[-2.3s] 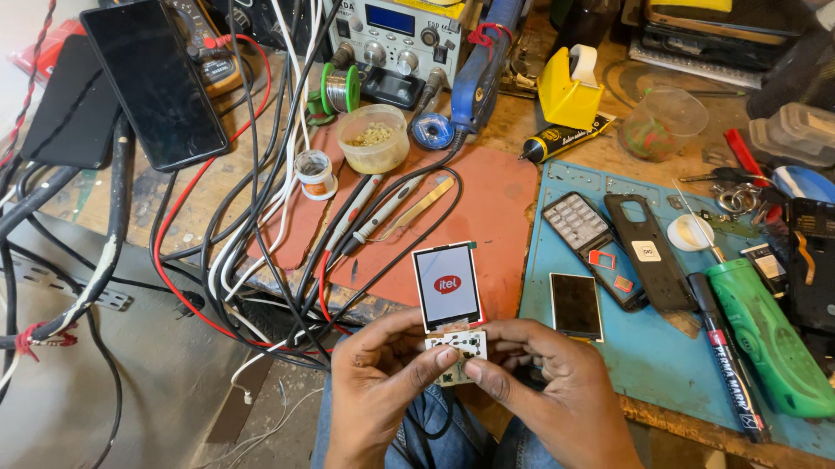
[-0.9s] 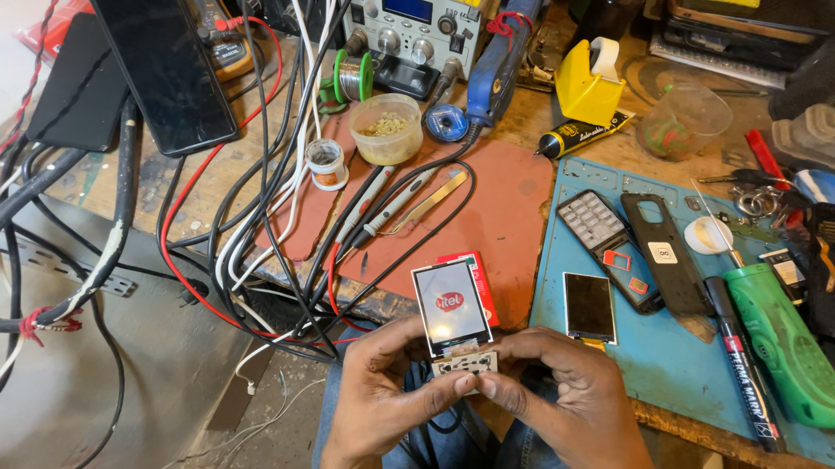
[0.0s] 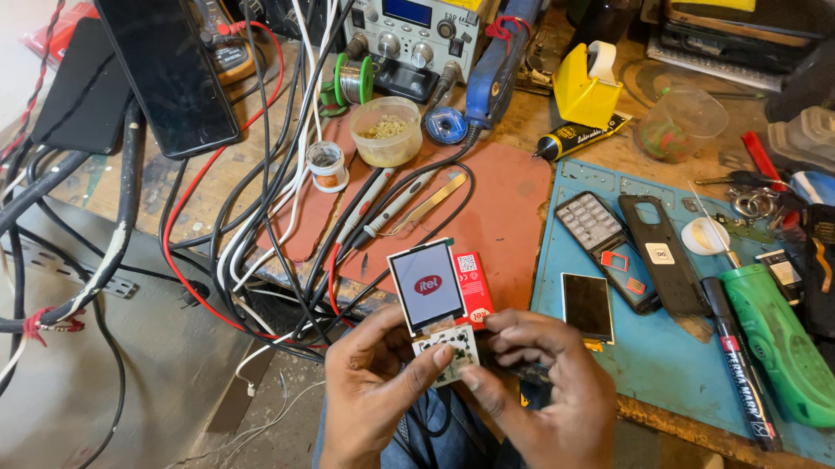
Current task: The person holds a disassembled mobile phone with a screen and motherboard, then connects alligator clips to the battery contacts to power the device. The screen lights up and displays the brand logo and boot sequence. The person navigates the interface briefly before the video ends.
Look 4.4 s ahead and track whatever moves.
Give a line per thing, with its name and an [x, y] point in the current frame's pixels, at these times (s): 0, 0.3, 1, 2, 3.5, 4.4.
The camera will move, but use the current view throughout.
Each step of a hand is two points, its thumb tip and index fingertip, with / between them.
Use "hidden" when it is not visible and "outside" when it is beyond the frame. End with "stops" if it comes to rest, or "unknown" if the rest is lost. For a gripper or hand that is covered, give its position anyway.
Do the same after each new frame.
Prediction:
phone motherboard with attached screen: [436, 317] [425, 312] [442, 313] [441, 313] [419, 347] [432, 341]
left hand: [444, 353]/[435, 308] [440, 348]/[425, 301] [458, 369]/[442, 305] [456, 369]/[441, 303] [407, 387]/[399, 312] [420, 352]/[403, 328]
right hand: [473, 371]/[506, 332] [433, 400]/[464, 347] [437, 390]/[477, 340] [437, 400]/[477, 341] [450, 409]/[480, 352] [478, 377]/[474, 337]

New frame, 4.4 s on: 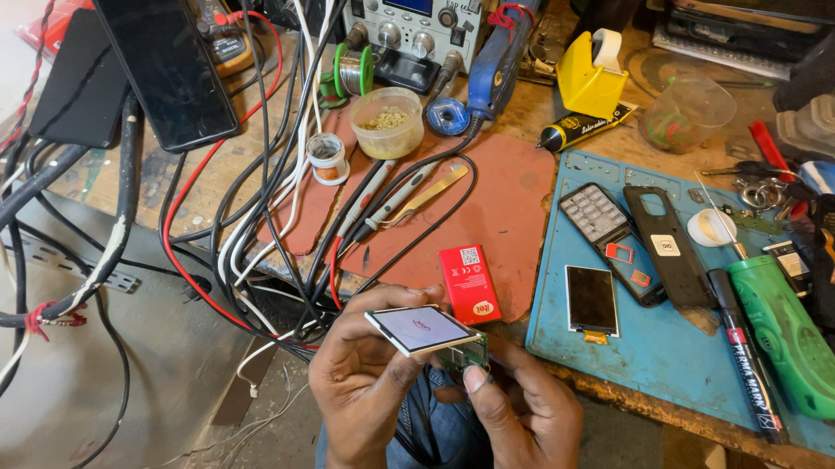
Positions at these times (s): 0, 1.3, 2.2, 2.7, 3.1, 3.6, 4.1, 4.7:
phone motherboard with attached screen: [433, 337] [454, 314] [465, 320] [468, 327] [464, 324] [455, 320] [453, 320] [460, 323]
left hand: [420, 349]/[403, 324] [425, 338]/[415, 284] [432, 336]/[418, 275] [435, 333]/[419, 273] [438, 335]/[420, 275] [433, 340]/[406, 271] [431, 340]/[399, 266] [432, 344]/[410, 272]
right hand: [480, 373]/[476, 333] [472, 365]/[459, 342] [477, 367]/[478, 326] [480, 366]/[481, 326] [470, 369]/[480, 324] [461, 372]/[464, 330] stops

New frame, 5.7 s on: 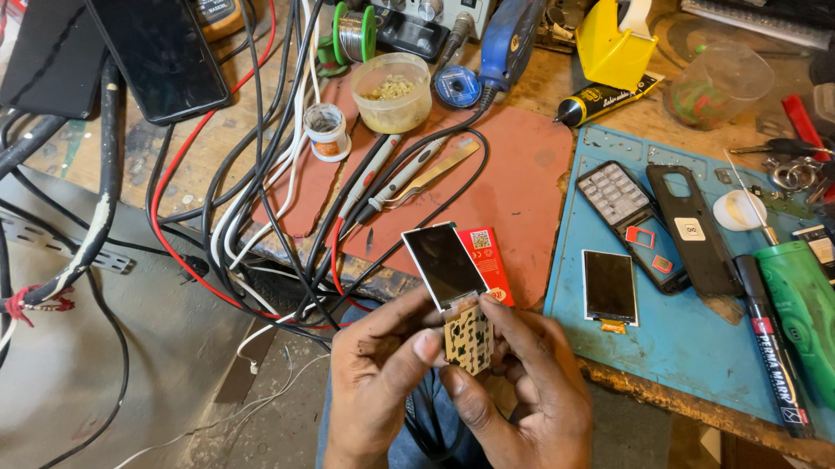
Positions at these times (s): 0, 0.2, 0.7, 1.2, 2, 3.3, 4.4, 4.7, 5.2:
phone motherboard with attached screen: [455, 301] [453, 304] [464, 311] [465, 311] [464, 308] [480, 238] stops
loose LCD screen with orange ribbon: [609, 287] [609, 287] [609, 287] [609, 287] [609, 287] [608, 287] [541, 356] [497, 351] [474, 359]
left hand: [431, 339]/[444, 285] [450, 346]/[448, 291] [451, 354]/[454, 296] [452, 353]/[454, 298] [452, 351]/[448, 295] [480, 271]/[447, 224] [520, 392]/[517, 364] [472, 368]/[477, 337] [420, 377]/[453, 334]
right hand: [460, 376]/[491, 302] [475, 374]/[505, 296] [497, 360]/[490, 333] [495, 362]/[490, 334] [497, 364]/[491, 338] [583, 317]/[700, 274] [510, 418]/[574, 357] [566, 440]/[584, 415] [537, 447]/[538, 445]

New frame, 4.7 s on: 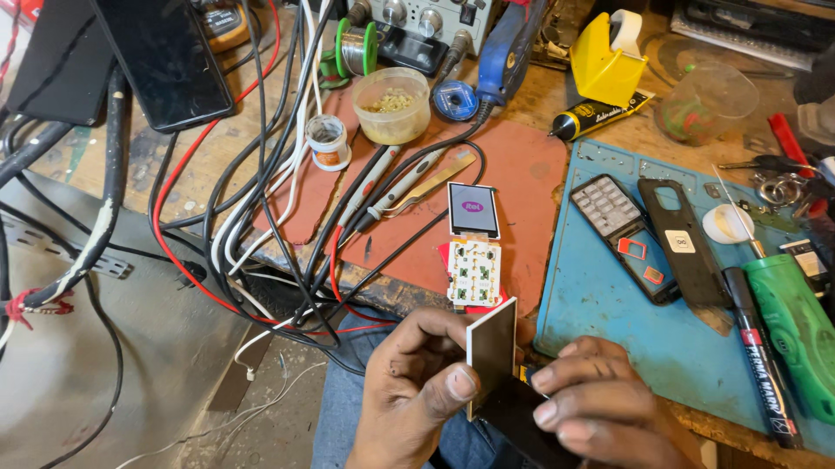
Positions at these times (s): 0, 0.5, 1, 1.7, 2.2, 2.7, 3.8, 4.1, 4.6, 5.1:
loose LCD screen with orange ribbon: [492, 354] [471, 362] [475, 362] [519, 389] [545, 388] [538, 389] [571, 361] [574, 358] [579, 359] [609, 304]
left hand: [467, 371]/[473, 342] [417, 378]/[449, 337] [413, 371]/[454, 330] [480, 401]/[502, 375] [497, 391]/[509, 375] [508, 384]/[509, 361] [534, 436]/[546, 352] [539, 431]/[547, 350] [538, 395]/[527, 322] [494, 314]/[435, 253]
right hand: [558, 443]/[576, 418] [530, 451]/[531, 449] [536, 454]/[527, 457] [581, 417]/[589, 403] [570, 397]/[575, 355] [562, 402]/[566, 383] [595, 379]/[603, 361] [594, 378]/[607, 360] [598, 388]/[615, 361] [604, 323]/[636, 310]

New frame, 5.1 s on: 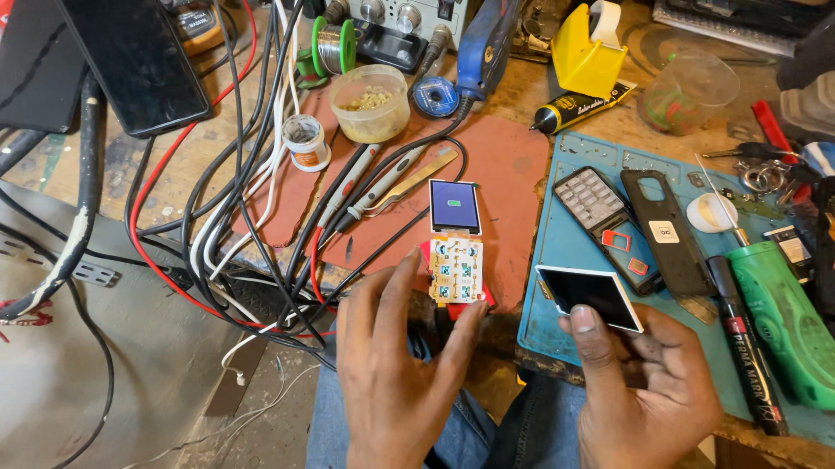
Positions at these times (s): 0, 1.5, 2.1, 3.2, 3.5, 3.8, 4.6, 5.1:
phone motherboard with attached screen: [455, 241] [430, 301] [405, 314] [468, 343] [498, 331] [491, 329] [377, 282] [385, 285]
loose LCD screen with orange ribbon: [587, 297] [544, 289] [537, 289] [540, 282] stops
red itel battery: [468, 294] [468, 294] [468, 294] [468, 294] [468, 294] [468, 294] [435, 283] [424, 287]
left hand: [472, 311]/[410, 251] [402, 318]/[400, 275] [351, 326]/[370, 284] [444, 400]/[426, 299] [496, 409]/[466, 288] [494, 386]/[478, 293] [378, 320]/[376, 280] [379, 333]/[378, 286]
right hand: [584, 316]/[617, 302] [560, 324]/[564, 290] [550, 322]/[562, 284] [499, 386]/[548, 292] [566, 370]/[602, 259] [531, 335]/[585, 264] [452, 321]/[485, 281] [455, 309]/[472, 285]

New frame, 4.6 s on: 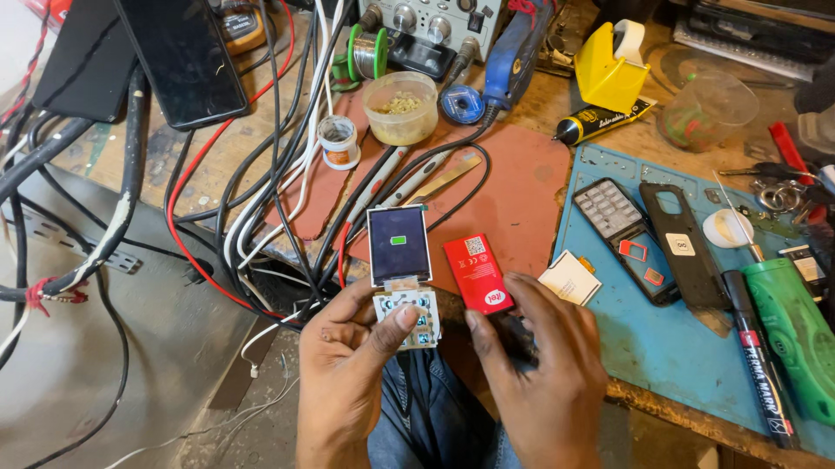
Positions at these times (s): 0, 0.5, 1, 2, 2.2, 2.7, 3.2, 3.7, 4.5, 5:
phone motherboard with attached screen: [402, 278] [408, 281] [412, 284] [364, 337] [363, 340] [410, 329] [385, 318] [373, 307] [379, 293] [379, 286]
red itel battery: [478, 275] [474, 277] [467, 273] [392, 312] [381, 289] [435, 282] [408, 288] [393, 290] [402, 284] [399, 274]
left hand: [407, 313]/[404, 274] [409, 324]/[407, 280] [418, 326]/[408, 279] [359, 331]/[408, 289] [354, 331]/[394, 285] [407, 332]/[439, 298] [393, 318]/[422, 288] [376, 311]/[407, 297] [384, 303]/[411, 290] [380, 298]/[417, 277]
right hand: [478, 319]/[514, 281] [482, 307]/[500, 284] [487, 322]/[500, 270] [451, 404]/[425, 351] [459, 392]/[445, 318] [468, 366]/[455, 268] [436, 333]/[419, 277] [428, 326]/[407, 275] [405, 360]/[418, 259] [415, 344]/[413, 253]

